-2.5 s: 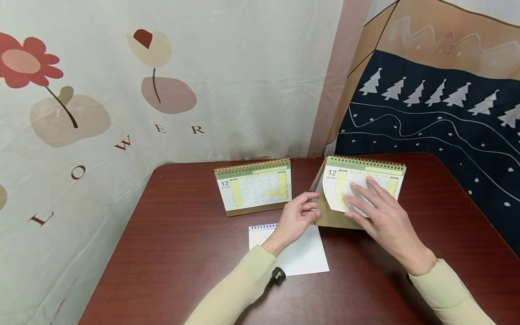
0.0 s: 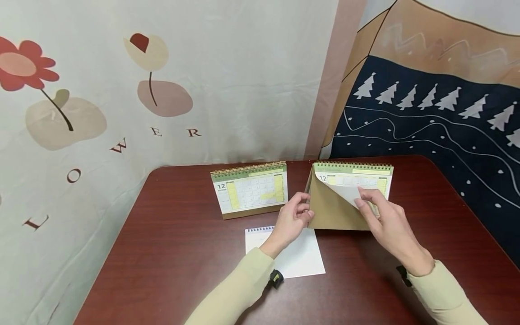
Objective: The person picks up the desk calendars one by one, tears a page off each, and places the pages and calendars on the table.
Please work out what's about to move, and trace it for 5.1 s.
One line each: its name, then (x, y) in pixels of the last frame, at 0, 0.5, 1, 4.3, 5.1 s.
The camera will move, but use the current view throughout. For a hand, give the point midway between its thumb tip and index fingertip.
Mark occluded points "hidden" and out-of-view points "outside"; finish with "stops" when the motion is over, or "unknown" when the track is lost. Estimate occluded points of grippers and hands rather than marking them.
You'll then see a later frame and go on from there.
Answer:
desk calendar with brown cardboard stand: (349, 196) (348, 197) (347, 199) (341, 189) (344, 185)
December calendar page with green header: (353, 187) (357, 182) (362, 174) hidden (380, 211)
right hand: (352, 200) (367, 186) (379, 168) unknown

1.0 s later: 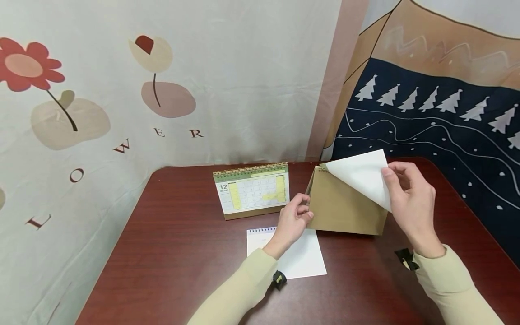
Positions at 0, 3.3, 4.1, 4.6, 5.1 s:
desk calendar with brown cardboard stand: (349, 200) (343, 190) (345, 186) stops
December calendar page with green header: (363, 175) hidden (381, 212) (360, 226) (359, 238)
left hand: (306, 209) (301, 205) (304, 199) stops

